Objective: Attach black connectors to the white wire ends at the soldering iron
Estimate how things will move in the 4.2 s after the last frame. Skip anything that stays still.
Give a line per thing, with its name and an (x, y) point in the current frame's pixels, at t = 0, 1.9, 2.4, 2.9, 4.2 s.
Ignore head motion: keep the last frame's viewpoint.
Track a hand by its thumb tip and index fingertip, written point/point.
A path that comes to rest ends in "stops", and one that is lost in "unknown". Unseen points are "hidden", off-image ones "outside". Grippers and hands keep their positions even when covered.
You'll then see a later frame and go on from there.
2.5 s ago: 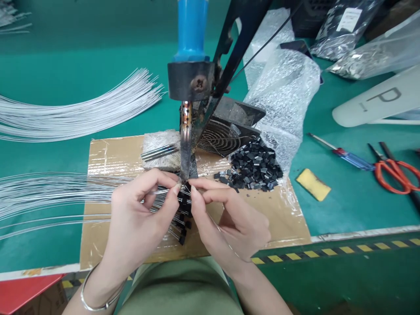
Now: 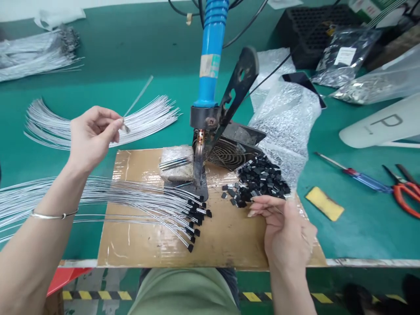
white wire pair: (123, 118) hidden hidden (104, 202) (96, 206)
thin solder wire: (289, 219) hidden hidden hidden (237, 245)
right hand: (290, 198)/(258, 203) (297, 189)/(244, 190) (301, 200)/(245, 211) (237, 219)/(219, 230) (198, 227)/(204, 243)

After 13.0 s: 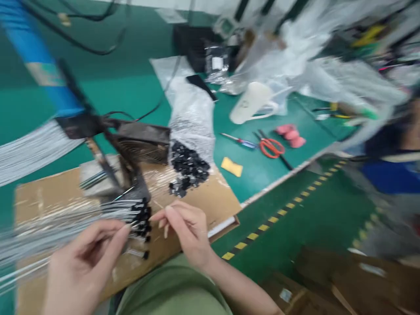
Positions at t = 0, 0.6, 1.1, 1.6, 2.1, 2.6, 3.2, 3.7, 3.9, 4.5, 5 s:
white wire pair: (46, 245) outside outside (3, 287) (7, 283) (6, 285) (5, 288) (2, 289) (2, 290) (6, 288) (11, 282)
thin solder wire: hidden (157, 234) (156, 234) (157, 233) (159, 233) (163, 229) (159, 228) (160, 229) (161, 229) (162, 231) (162, 226)
left hand: (125, 231)/(118, 235) (124, 237)/(125, 243) (124, 236)/(128, 246) (124, 236)/(129, 247) (128, 236)/(130, 247) (128, 237)/(131, 251) (126, 234)/(130, 243) (126, 229)/(130, 242) (127, 230)/(130, 240) (126, 232)/(129, 238) (127, 237)/(130, 244)
right hand: (165, 210)/(146, 222) (132, 232)/(122, 237) (132, 234)/(124, 236) (131, 235)/(128, 236) (134, 234)/(130, 237) (135, 235)/(134, 241) (133, 229)/(130, 235) (141, 218)/(125, 226) (142, 218)/(126, 226) (133, 230)/(131, 233) (134, 232)/(137, 236)

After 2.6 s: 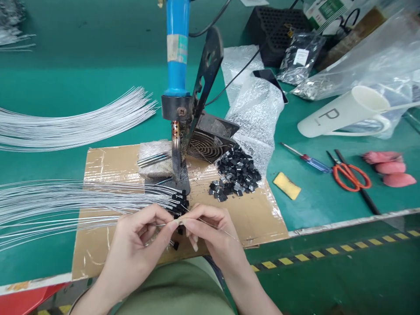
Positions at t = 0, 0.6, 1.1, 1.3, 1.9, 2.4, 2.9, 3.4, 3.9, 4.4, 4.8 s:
small black connector: (180, 222) (180, 217) (179, 214) (179, 215) (179, 214) (181, 217) (180, 212) (175, 207) stops
thin solder wire: (213, 227) (211, 224) (212, 225) (212, 226) (213, 228) (213, 223) (213, 226) (235, 216) (239, 222) (239, 216) (241, 216)
left hand: (175, 219)/(174, 233) (172, 216)/(172, 225) (176, 212)/(176, 225) (175, 213)/(177, 223) (173, 214)/(176, 221) (172, 219)/(174, 226) (171, 214)/(174, 219) (170, 209)/(172, 211) (167, 211)/(169, 212) (165, 209)/(167, 212) (168, 208)/(167, 211)
right hand: (184, 221)/(181, 225) (185, 215)/(179, 219) (196, 208)/(177, 209) (197, 208)/(178, 209) (182, 215)/(179, 217) (184, 218)/(185, 222) (187, 211)/(182, 215) (211, 200)/(208, 195) (214, 193)/(209, 191) (213, 191)/(214, 190) (215, 194)/(212, 191)

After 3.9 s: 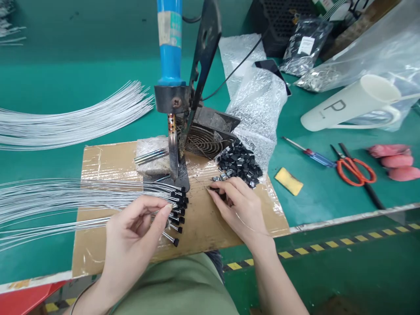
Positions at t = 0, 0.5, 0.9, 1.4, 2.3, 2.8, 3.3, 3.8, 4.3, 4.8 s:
white wire pair: (82, 222) (84, 218) (86, 215) (88, 215) (93, 215) (94, 209) (92, 196) (89, 193) stops
small black connector: (174, 206) (172, 204) (171, 204) (173, 206) (177, 207) (176, 200) (175, 189) (173, 188) stops
thin solder wire: (240, 219) (239, 212) (241, 213) (227, 211) (214, 222) (205, 212) (212, 217) (211, 215) (211, 214) (210, 212)
left hand: (165, 209)/(167, 210) (163, 207)/(166, 210) (167, 206)/(165, 209) (167, 209)/(168, 214) (172, 209)/(174, 217) (173, 200)/(171, 207) (171, 194)/(169, 198) (170, 187)/(167, 193) (170, 190)/(167, 196) (168, 189)/(168, 192)
right hand: (213, 189)/(209, 188) (213, 187)/(214, 187) (214, 190)/(211, 188) (196, 197)/(195, 198) (180, 202)/(179, 207) (203, 203)/(196, 183) (195, 200)/(198, 212) (224, 187)/(226, 198) (225, 200)/(228, 209) (187, 194)/(193, 206)

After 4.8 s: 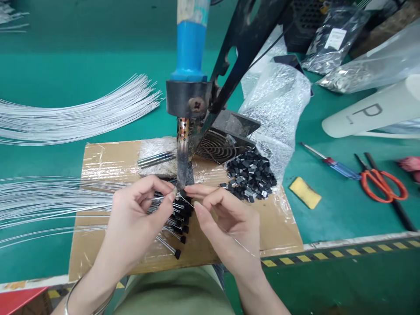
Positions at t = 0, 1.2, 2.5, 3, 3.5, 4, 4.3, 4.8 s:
white wire pair: (89, 198) (82, 199) (79, 201) (80, 202) (78, 202) stops

